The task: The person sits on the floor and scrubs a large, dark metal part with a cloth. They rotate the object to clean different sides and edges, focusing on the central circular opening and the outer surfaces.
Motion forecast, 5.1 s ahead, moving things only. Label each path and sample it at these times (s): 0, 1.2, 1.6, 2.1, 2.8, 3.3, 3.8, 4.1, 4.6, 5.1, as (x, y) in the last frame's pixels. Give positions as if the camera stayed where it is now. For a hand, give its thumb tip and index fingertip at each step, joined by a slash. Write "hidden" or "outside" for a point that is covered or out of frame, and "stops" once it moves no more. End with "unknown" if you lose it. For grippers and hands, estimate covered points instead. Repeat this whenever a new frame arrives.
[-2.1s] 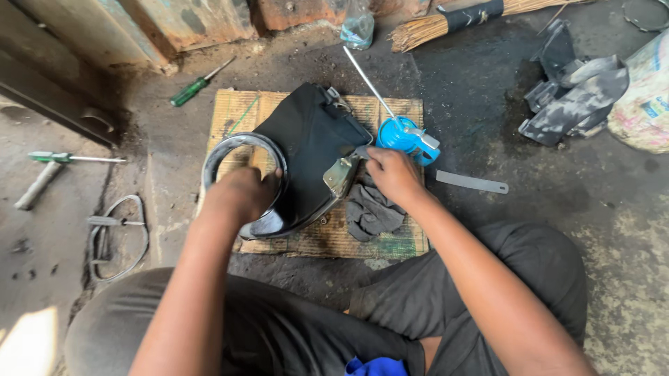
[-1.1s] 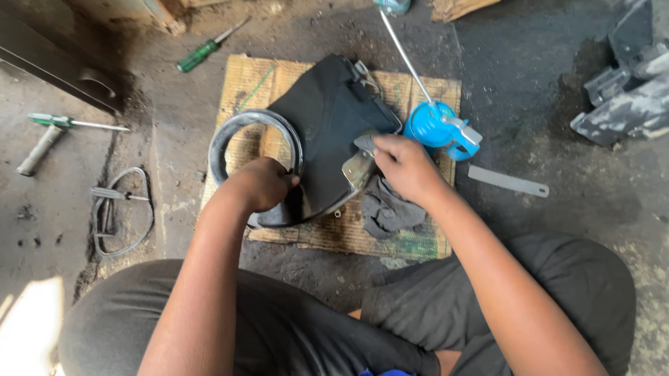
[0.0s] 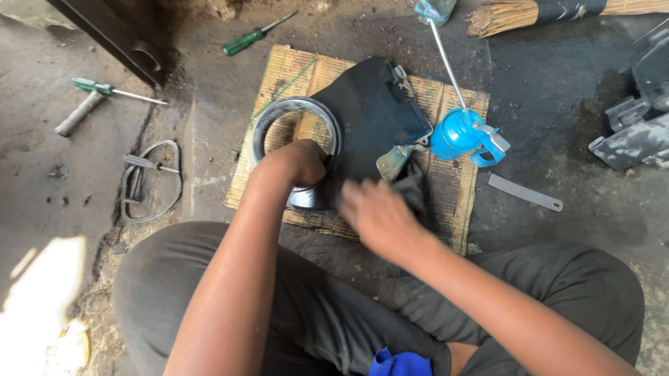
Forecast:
dark metal housing with circular opening: (345, 131) (350, 133) (349, 135) (351, 133) (348, 129) (343, 129) (356, 130) (340, 134) (326, 138) (320, 139)
grey cloth rag: (406, 196) (416, 200) (419, 199) (417, 197) (425, 193) (412, 193) (407, 187) (401, 199) (405, 180) (390, 190)
left hand: (315, 172)/(323, 166) (312, 178)/(326, 165) (315, 180)/(328, 166) (317, 178)/(330, 160) (307, 173)/(321, 159) (312, 173)/(312, 167) (331, 168)/(335, 155) (331, 175)/(332, 163) (326, 189)/(318, 181) (323, 193)/(326, 184)
right hand: (353, 213)/(350, 209) (433, 158)/(429, 143) (421, 146)/(421, 142) (434, 162)/(431, 144) (436, 148)/(441, 133) (419, 156)/(408, 134) (394, 182)/(382, 157) (356, 224)/(349, 216) (374, 107)/(354, 100) (375, 159)/(353, 155)

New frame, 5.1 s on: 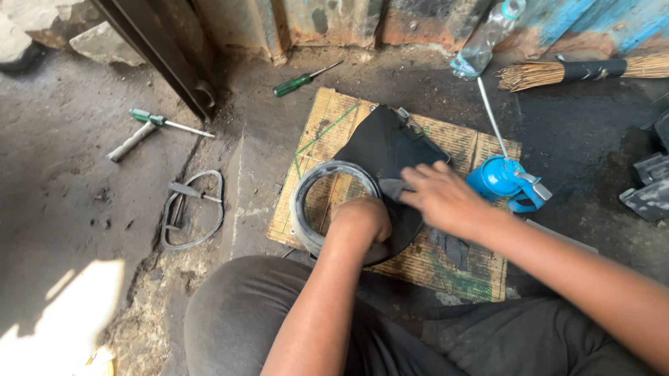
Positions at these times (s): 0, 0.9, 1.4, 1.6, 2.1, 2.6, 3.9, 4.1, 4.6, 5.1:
dark metal housing with circular opening: (371, 178) (376, 177) (377, 176) (380, 179) (384, 160) (352, 155) stops
grey cloth rag: (439, 232) (448, 216) (441, 217) (457, 223) (475, 244) (476, 227) (476, 230) (472, 229) (475, 229) (478, 230)
left hand: (373, 232)/(373, 222) (378, 234)/(379, 226) (377, 232)/(378, 223) (376, 225)/(373, 219) (398, 197)/(395, 188) (395, 172)/(385, 166) (403, 174)/(383, 168) stops
right hand: (425, 201)/(401, 195) (401, 134)/(380, 124) (435, 222)/(409, 206) (442, 281)/(420, 267) (490, 255)/(485, 245) (443, 229)/(433, 219) (440, 255)/(431, 244) (435, 253)/(428, 242) (439, 234)/(431, 224) (428, 255)/(427, 250)

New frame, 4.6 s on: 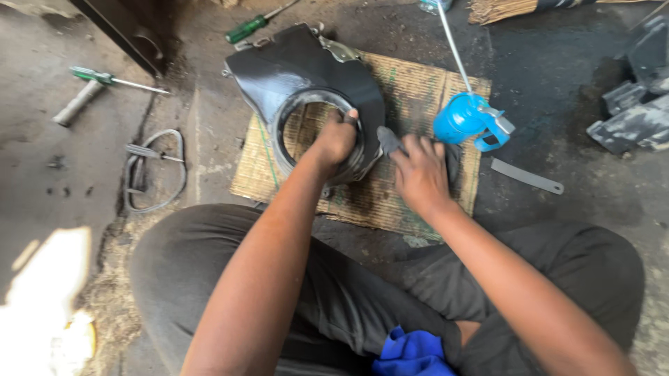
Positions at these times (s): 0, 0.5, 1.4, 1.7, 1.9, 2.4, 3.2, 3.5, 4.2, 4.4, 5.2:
dark metal housing with circular opening: (307, 97) (309, 96) (309, 93) (307, 91) (312, 97) (309, 92) (319, 88) (311, 97) (307, 101) (303, 102) (301, 101)
grey cloth rag: (431, 162) (432, 161) (428, 161) (429, 162) (437, 167) (432, 158) (418, 149) (438, 156) (425, 199) (421, 206) (415, 200)
left hand: (352, 110)/(346, 114) (356, 107)/(347, 109) (354, 105)/(345, 106) (351, 104)/(346, 107) (352, 106)/(341, 108) (352, 102)/(341, 107) (372, 95)/(367, 94) (376, 103)/(359, 107) (371, 105)/(358, 110) (367, 102)/(354, 104) (364, 102)/(356, 106)
right hand: (396, 171)/(388, 160) (383, 190)/(382, 185) (378, 182)/(368, 171) (375, 180)/(367, 169) (394, 172)/(379, 140) (400, 161)/(387, 143) (410, 140)/(401, 123) (405, 166)/(399, 146) (382, 207)/(387, 183) (371, 214)/(377, 188) (372, 198)/(382, 177)

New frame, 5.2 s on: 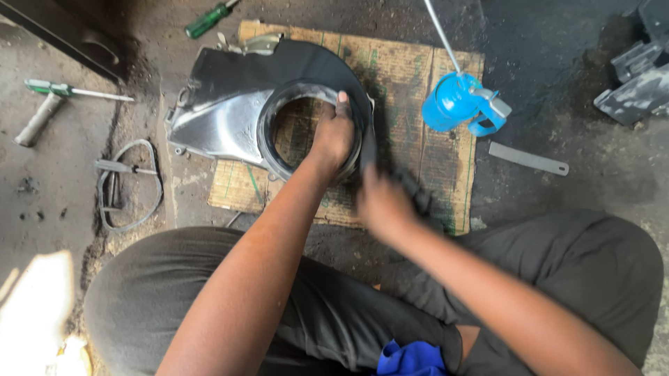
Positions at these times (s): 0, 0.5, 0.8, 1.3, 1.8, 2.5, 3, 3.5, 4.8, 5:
dark metal housing with circular opening: (272, 100) (270, 102) (268, 102) (269, 105) (258, 106) (280, 101) (307, 105) (301, 93) (299, 92) (294, 93)
grey cloth rag: (406, 194) (394, 185) (389, 177) (403, 169) (443, 135) (408, 175) (414, 182) (397, 179) (381, 177) (376, 179)
left hand: (341, 95)/(335, 97) (341, 92)/(330, 92) (339, 91)/(333, 93) (356, 96)/(337, 107) (442, 126)/(453, 115) (277, 98)/(245, 82) (298, 97)/(270, 95) (308, 84)/(286, 89) (305, 83)/(289, 94) (295, 85)/(289, 99)
right hand: (360, 196)/(369, 172) (357, 187)/(369, 160) (359, 176)/(367, 158) (395, 143)/(398, 129) (442, 109)/(439, 84) (411, 113)/(415, 102) (416, 107)/(419, 101) (393, 118)/(391, 107) (385, 169)/(382, 140) (381, 149)/(390, 109)

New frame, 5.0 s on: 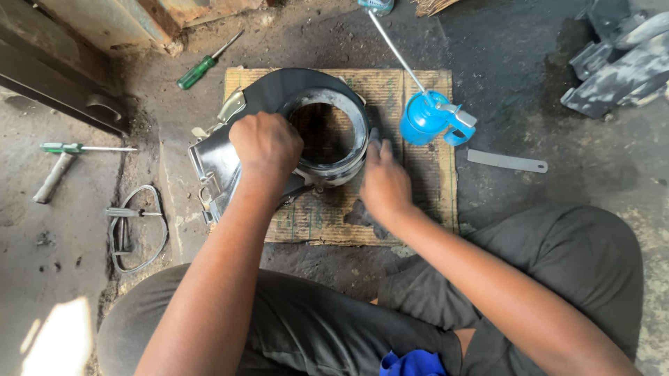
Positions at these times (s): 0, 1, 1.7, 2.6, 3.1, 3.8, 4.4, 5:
dark metal housing with circular opening: (280, 141) (292, 140) (292, 142) (291, 144) (312, 150) (315, 160) (317, 159) (320, 165)
grey cloth rag: (372, 207) (376, 204) (377, 206) (389, 203) (401, 193) (393, 190) (410, 189) (416, 191)
left hand: (283, 131)/(279, 144) (294, 125)/(291, 138) (298, 124)/(295, 136) (304, 108)/(288, 128) (349, 140)/(327, 137) (350, 137)/(338, 144) (353, 135)/(336, 144) (335, 138)/(340, 136)
right hand: (374, 177)/(376, 139) (367, 193)/(375, 155) (369, 195)/(378, 152) (396, 151)/(396, 124) (399, 141)/(399, 119) (372, 132)/(369, 112) (375, 159)/(369, 138) (368, 159)/(369, 128)

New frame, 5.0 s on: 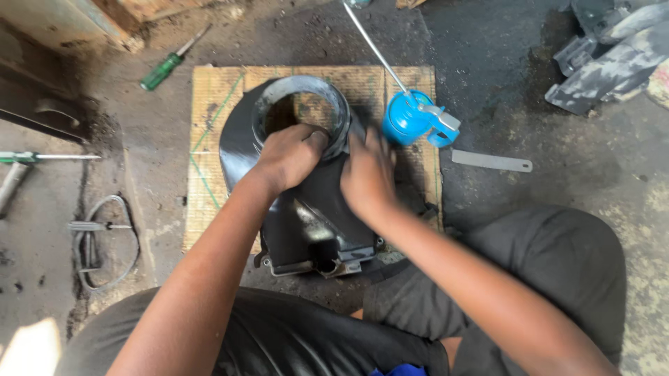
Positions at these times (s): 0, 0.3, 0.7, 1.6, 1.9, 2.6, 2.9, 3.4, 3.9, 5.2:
grey cloth rag: (402, 196) (404, 195) (404, 185) (397, 185) (401, 183) (411, 174) (409, 178) stops
left hand: (318, 145)/(323, 141) (323, 133)/(325, 141) (318, 113)/(331, 124) (323, 121)/(332, 131) (324, 120)/(331, 127) (321, 121)/(322, 126) (322, 124)/(323, 132) (313, 114)/(330, 124) (315, 118)/(331, 129) (318, 111)/(315, 126)
right hand: (353, 165)/(353, 134) (352, 167)/(350, 140) (351, 155)/(345, 129) (338, 192)/(333, 158) (343, 182)/(337, 148) (359, 152)/(344, 129) (357, 166)/(343, 146) (358, 165)/(335, 147) (344, 182)/(320, 166) (352, 160)/(336, 151)

